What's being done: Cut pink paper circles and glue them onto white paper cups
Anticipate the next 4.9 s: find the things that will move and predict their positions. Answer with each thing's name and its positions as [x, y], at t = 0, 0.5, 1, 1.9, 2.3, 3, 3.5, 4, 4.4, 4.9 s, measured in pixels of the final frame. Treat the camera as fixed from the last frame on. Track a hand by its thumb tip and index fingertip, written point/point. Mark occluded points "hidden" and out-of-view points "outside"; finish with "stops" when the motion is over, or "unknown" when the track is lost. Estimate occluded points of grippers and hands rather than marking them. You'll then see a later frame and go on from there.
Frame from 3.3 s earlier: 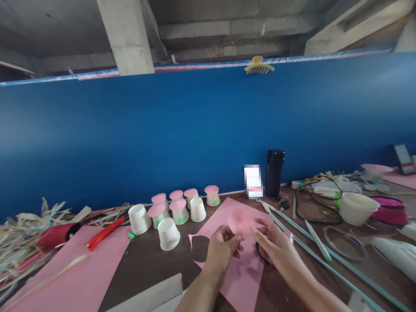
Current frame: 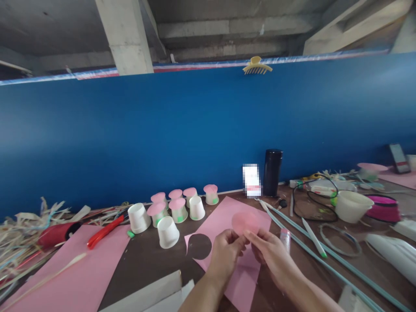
pink paper circle: [246, 224] [241, 222] [244, 220] [247, 223] [244, 222] [240, 218] [237, 224] [237, 229] [241, 235] [239, 241]
left hand: [247, 234]/[246, 242] [242, 234]/[243, 240] [240, 231]/[243, 237] [243, 232]/[242, 240] [242, 232]/[241, 240] [239, 230]/[236, 242] [233, 232]/[231, 235] [233, 230]/[233, 237] [235, 232]/[232, 220] [243, 240]/[237, 238]
right hand: [246, 229]/[247, 239] [250, 226]/[252, 241] [247, 228]/[250, 236] [246, 231]/[249, 240] [245, 230]/[248, 241] [247, 237]/[243, 230] [251, 238]/[244, 223] [250, 236]/[243, 232] [247, 233]/[252, 243] [245, 237]/[249, 246]

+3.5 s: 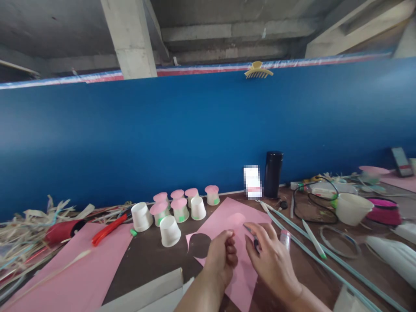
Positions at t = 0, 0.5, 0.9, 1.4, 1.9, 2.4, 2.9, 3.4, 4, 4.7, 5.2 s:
pink paper circle: [237, 224] [237, 229] [241, 235] [239, 240] [240, 240] [241, 241] [237, 240] [237, 240] [239, 243] stops
glue stick with pink end: [285, 241] [285, 241] [285, 241] [285, 241] [285, 241] [285, 241] [285, 241] [286, 245] [275, 216] [270, 222] [267, 222]
left hand: [233, 231]/[231, 235] [233, 230]/[233, 237] [235, 232]/[232, 220] [243, 239]/[237, 237] [242, 235]/[239, 233] [243, 236]/[239, 236] [239, 233]/[235, 233] [239, 233]/[235, 235] [243, 242]/[245, 243] [244, 243]/[248, 243] [244, 240]/[245, 242]
right hand: [250, 238]/[244, 223] [250, 236]/[243, 232] [247, 232]/[251, 242] [245, 236]/[249, 245] [247, 233]/[250, 245] [247, 234]/[249, 245] [273, 221]/[274, 223] [275, 236]/[284, 233] [264, 218]/[264, 229] [257, 224]/[259, 233] [257, 226]/[258, 233]

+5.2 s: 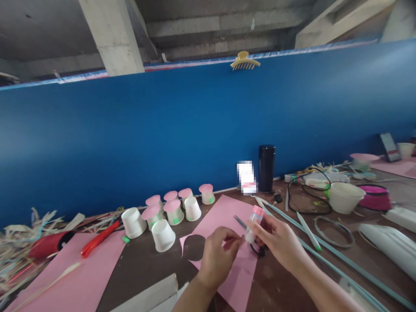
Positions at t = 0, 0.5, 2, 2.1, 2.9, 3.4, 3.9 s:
pink paper circle: [233, 245] [233, 244] [235, 243] [235, 243] [240, 245] stops

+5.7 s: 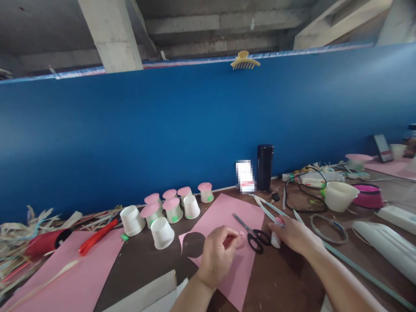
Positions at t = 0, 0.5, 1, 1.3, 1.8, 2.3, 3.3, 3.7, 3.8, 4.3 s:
pink paper circle: [237, 240] [236, 238] [238, 242] [239, 243] [239, 246] [237, 245] [231, 229] [230, 228] [230, 228] [229, 238]
left hand: [237, 238]/[240, 238] [236, 232]/[236, 232] [239, 233]/[236, 228] [240, 234]/[237, 227] [239, 236]/[234, 224] [235, 232]/[231, 224] [221, 219]/[226, 221] [225, 222]/[227, 218] [225, 222]/[227, 217] [180, 209]/[171, 202]

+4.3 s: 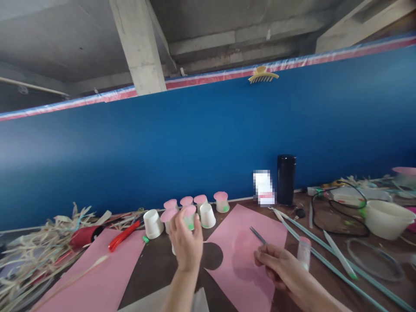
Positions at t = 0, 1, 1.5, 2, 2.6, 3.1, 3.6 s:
pink paper circle: [247, 254] [248, 266] stops
glue stick with pink end: [304, 254] [304, 254] [311, 254] [303, 227] [260, 209] [255, 205] [255, 207]
white paper cup: [176, 243] [209, 224] [236, 238] [238, 239] [237, 236] stops
left hand: [198, 217]/[189, 209] [216, 230]/[204, 207] [240, 244]/[225, 218] [240, 242]/[230, 224] [240, 242]/[231, 221] [240, 237]/[235, 223] [241, 239]/[236, 224]
right hand: [254, 250]/[259, 263] [300, 240]/[308, 239] [294, 246]/[305, 228] [284, 226]/[282, 231] [253, 211]/[252, 212] [254, 218]/[253, 217] [251, 221]/[251, 221]

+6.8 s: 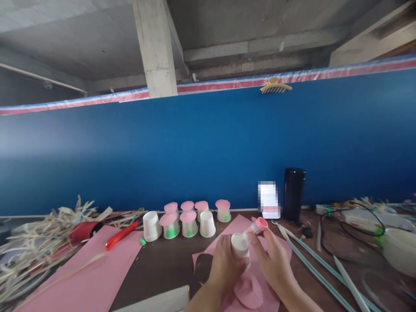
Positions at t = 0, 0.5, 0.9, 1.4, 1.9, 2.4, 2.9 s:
glue stick with pink end: [256, 228] [242, 225] [239, 226] [241, 227] [241, 228] [241, 230] [251, 224]
right hand: [251, 234]/[251, 234] [242, 231]/[241, 228] [239, 234]/[240, 237] [242, 234]/[239, 229] [242, 235]/[241, 230] [241, 236]/[241, 237] [247, 229]/[251, 231]

